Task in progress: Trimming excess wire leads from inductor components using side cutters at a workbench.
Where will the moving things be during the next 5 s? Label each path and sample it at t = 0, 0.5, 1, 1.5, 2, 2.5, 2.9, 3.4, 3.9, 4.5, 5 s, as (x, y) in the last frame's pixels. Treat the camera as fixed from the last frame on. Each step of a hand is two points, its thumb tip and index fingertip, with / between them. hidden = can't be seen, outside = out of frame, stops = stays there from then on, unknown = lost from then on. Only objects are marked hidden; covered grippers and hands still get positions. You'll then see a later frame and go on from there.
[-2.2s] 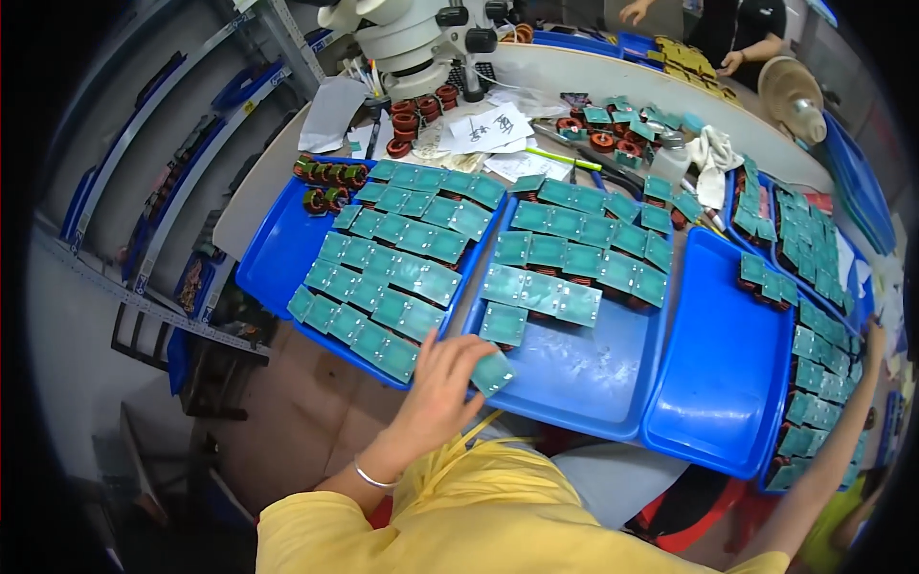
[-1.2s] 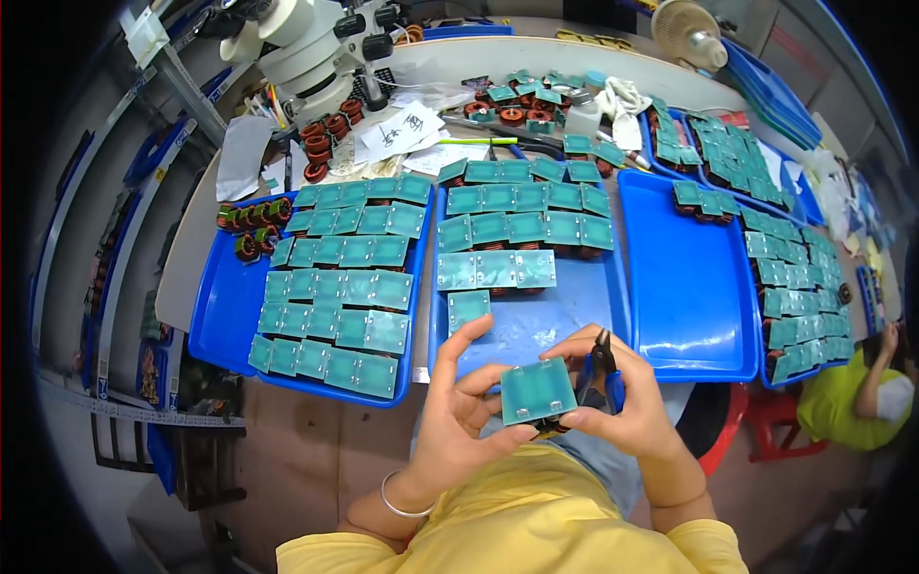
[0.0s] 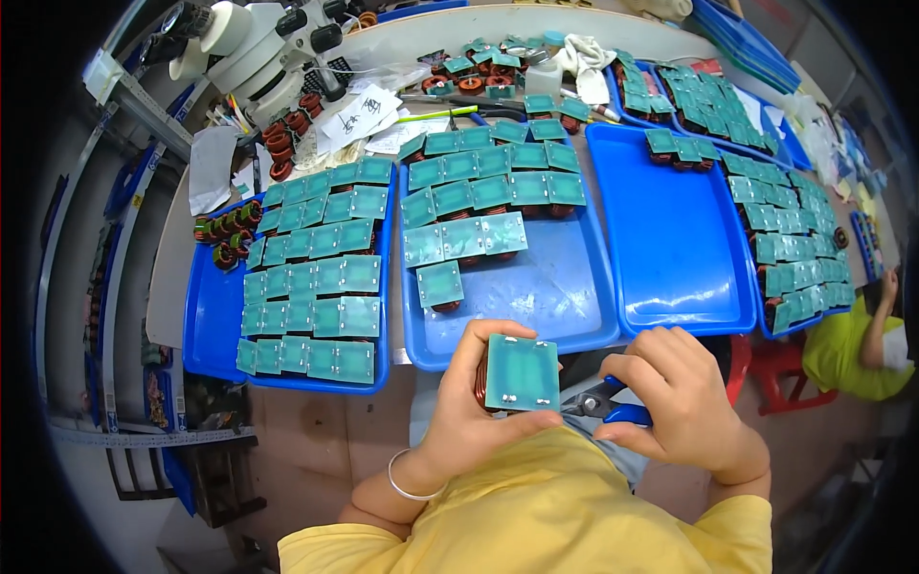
blue-handled side cutters: (603, 405) (604, 431) (610, 432) (601, 437) (602, 440) (642, 411) (634, 415) (630, 413) (632, 422) (678, 386) (659, 147)
copper inductor with green board: (520, 375) (525, 410) (537, 412) (553, 411) (561, 414) (568, 434) (569, 450) (564, 450) (580, 438) (573, 390) (644, 165)
left hand: (566, 430)/(522, 331) (567, 463)/(525, 364) (577, 453)/(545, 360) (579, 464)/(564, 362) (586, 465)/(573, 369) (576, 513)/(569, 386) (580, 503)/(585, 398) (579, 499)/(583, 396) (588, 487)/(597, 395) (531, 395)/(575, 341) (462, 337)/(431, 279)
right hand: (585, 440)/(617, 372) (594, 455)/(620, 402) (594, 460)/(633, 407) (587, 468)/(623, 407) (586, 467)/(629, 416) (615, 445)/(662, 386) (611, 446)/(659, 392) (606, 439)/(659, 399) (608, 451)/(651, 402) (617, 434)/(652, 361) (637, 174)/(664, 154)

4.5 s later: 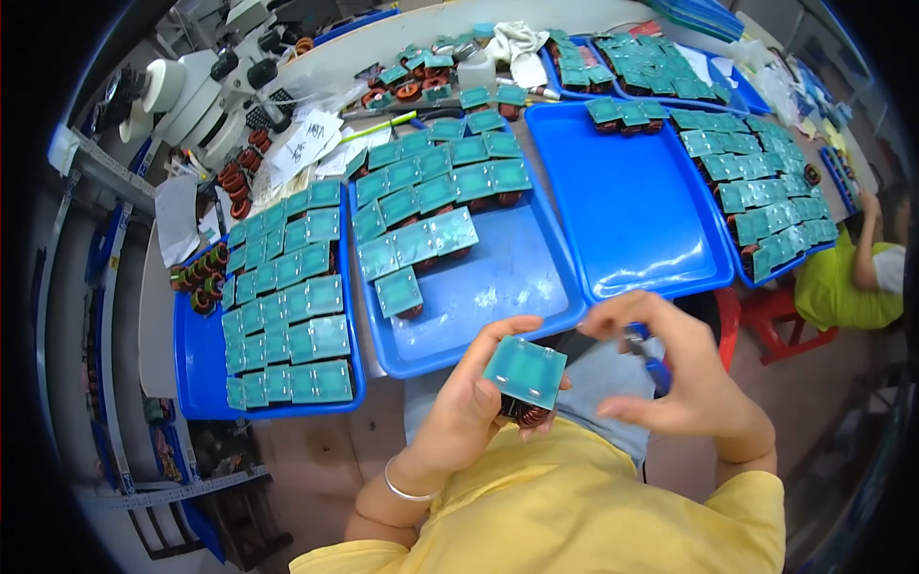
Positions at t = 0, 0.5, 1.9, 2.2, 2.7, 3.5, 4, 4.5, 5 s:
blue-handled side cutters: (645, 354) (595, 117) (608, 308) (593, 353) (601, 328) (602, 398) (615, 400) (627, 406) (638, 383)
copper inductor with green board: (524, 376) (582, 139) (573, 114) stops
copper inductor with green board: (399, 293) (399, 293) (528, 324) (520, 321) (514, 336) (520, 387) (539, 386) (566, 383) (567, 414)
left hand: (477, 387)/(532, 327) (428, 343)/(385, 292) (511, 362)/(478, 312) (541, 369)/(496, 293) (491, 365)/(517, 296) (570, 434)/(527, 328) (579, 421)/(557, 331) (596, 422)/(586, 347) (594, 459)/(588, 365)
right hand: (589, 413)/(611, 333) (577, 149)/(603, 123) (543, 369)/(554, 298) (520, 368)/(559, 314) (598, 359)/(594, 299) (597, 432)/(621, 355) (607, 427)/(629, 369) (611, 437)/(634, 383) (627, 408)/(654, 360)

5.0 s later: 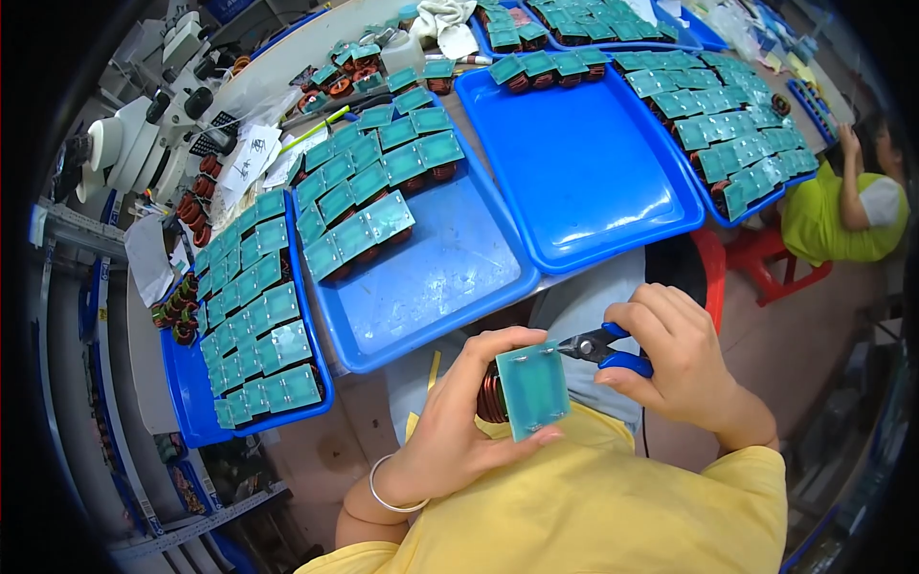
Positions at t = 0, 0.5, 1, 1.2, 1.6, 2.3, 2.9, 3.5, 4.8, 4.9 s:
blue-handled side cutters: (600, 347) (599, 359) (595, 354) (590, 351) (585, 360) (589, 367) (590, 357) (578, 333) (520, 253) (505, 127)
copper inductor with green board: (528, 389) (526, 405) (524, 405) (532, 393) (537, 393) (538, 403) (547, 388) (530, 336) (487, 254) (487, 133)
left hand: (557, 437)/(534, 334) (550, 442)/(540, 347) (549, 441)/(541, 349) (552, 431)/(539, 345) (556, 427)/(547, 342) (559, 429)/(554, 347) (563, 424)/(557, 348) (556, 363)/(526, 271) (468, 277)/(477, 229) (447, 263)/(401, 200)
right hand: (592, 377)/(616, 320) (590, 391)/(615, 325) (585, 388)/(609, 322) (580, 384)/(599, 326) (574, 397)/(594, 326) (578, 405)/(603, 331) (572, 394)/(594, 336) (555, 385)/(561, 314) (532, 282)/(476, 220) (517, 155)/(478, 107)

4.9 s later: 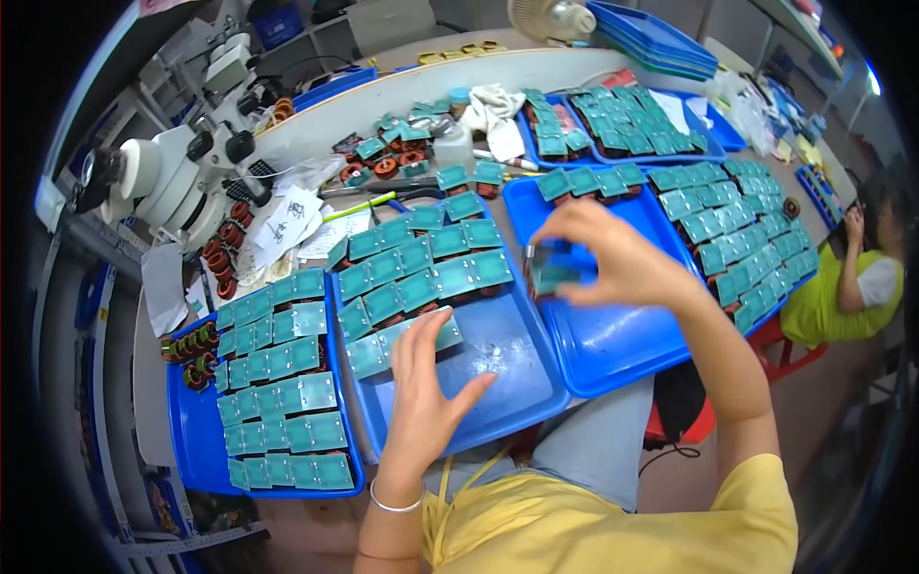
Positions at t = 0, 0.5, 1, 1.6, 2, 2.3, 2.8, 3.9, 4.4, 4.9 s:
blue-handled side cutters: (563, 264) (529, 174) (569, 345) (615, 453) (649, 424) (609, 423) (584, 469) (594, 484) (617, 451) (617, 458)
copper inductor with green board: (550, 274) (530, 191) stops
copper inductor with green board: (444, 331) (442, 327) (503, 387) (533, 417) (509, 431) (497, 441) (505, 469) (552, 482) (555, 502) (559, 514)
left hand: (497, 386)/(457, 319) (456, 351)/(433, 308) (520, 435)/(500, 348) (547, 457)/(518, 389) (493, 447)/(512, 381) (518, 471)/(514, 392) (559, 494)/(513, 416) (578, 511)/(547, 434) (579, 527)/(553, 444) (581, 528)/(570, 457)
right hand: (569, 291)/(541, 241) (538, 198)/(521, 167) (545, 391)/(531, 364) (541, 458)/(584, 432) (619, 458)/(610, 398) (602, 442)/(596, 389) (575, 496)/(597, 439) (585, 507)/(603, 457) (606, 478)/(629, 429) (605, 478)/(631, 436)

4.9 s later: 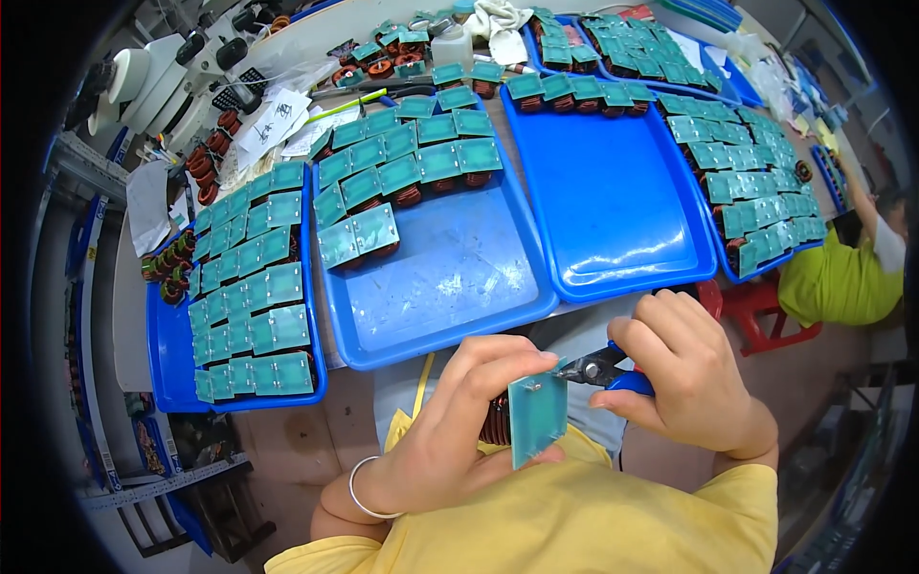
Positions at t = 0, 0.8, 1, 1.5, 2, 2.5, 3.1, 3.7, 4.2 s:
blue-handled side cutters: (609, 370) (656, 350) (636, 394) (579, 344) (537, 328) (662, 124) (552, 257) (610, 303) (611, 359)
copper inductor with green board: (533, 415) (511, 382) (492, 382) (484, 373) (504, 335) (661, 129) (654, 118) stops
copper inductor with green board: (376, 228) (376, 228) (376, 228) (376, 228) (376, 228) (385, 227) (457, 290) (497, 307) (510, 307)
left hand: (560, 454)/(553, 351) (473, 397)/(555, 350) (417, 362)/(542, 341) (406, 309)/(528, 317) (443, 298)/(504, 264) (406, 261)/(378, 214) (478, 349)/(463, 256) (478, 341)/(462, 294) (493, 370)/(488, 297)
right hand: (593, 396)/(627, 344) (639, 390)/(641, 328) (615, 437)/(613, 392) (524, 406)/(554, 331) (523, 379)/(517, 307) (669, 142)/(665, 113) (538, 279)/(513, 267) (520, 376)/(543, 292) (504, 369)/(556, 314)

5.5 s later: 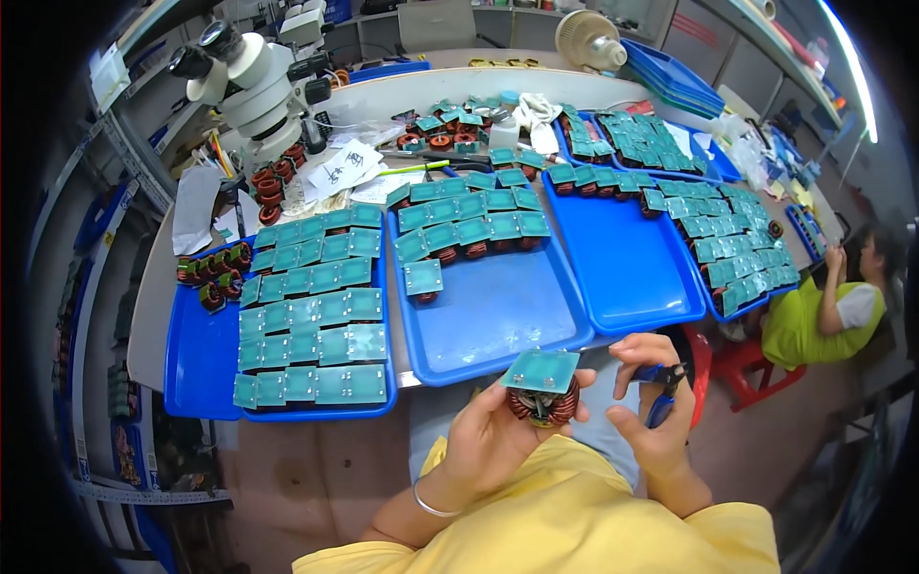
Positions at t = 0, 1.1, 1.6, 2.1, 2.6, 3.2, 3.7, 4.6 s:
blue-handled side cutters: (665, 387) (595, 308) (600, 286) (619, 268) (690, 158) (701, 157) (680, 178) (572, 278)
copper inductor with green board: (541, 382) (545, 339) (546, 318) (577, 256) (685, 150) (698, 171) hidden hidden
copper inductor with green board: (422, 278) (422, 278) (422, 278) (422, 278) (422, 278) (422, 278) (422, 278) (519, 311)
left hand: (502, 377)/(562, 363) (555, 338)/(567, 356) (541, 326)/(566, 332) (553, 292)/(554, 279) (569, 291)/(572, 278) (575, 304)/(580, 302) (604, 309)/(609, 311) (525, 309)/(487, 243)
right hand: (599, 411)/(624, 354) (572, 347)/(551, 292) (575, 317)/(570, 252) (588, 282)/(604, 239) (684, 174)/(687, 153) (704, 169)/(689, 161) (735, 175)/(736, 166) (555, 306)/(544, 285)

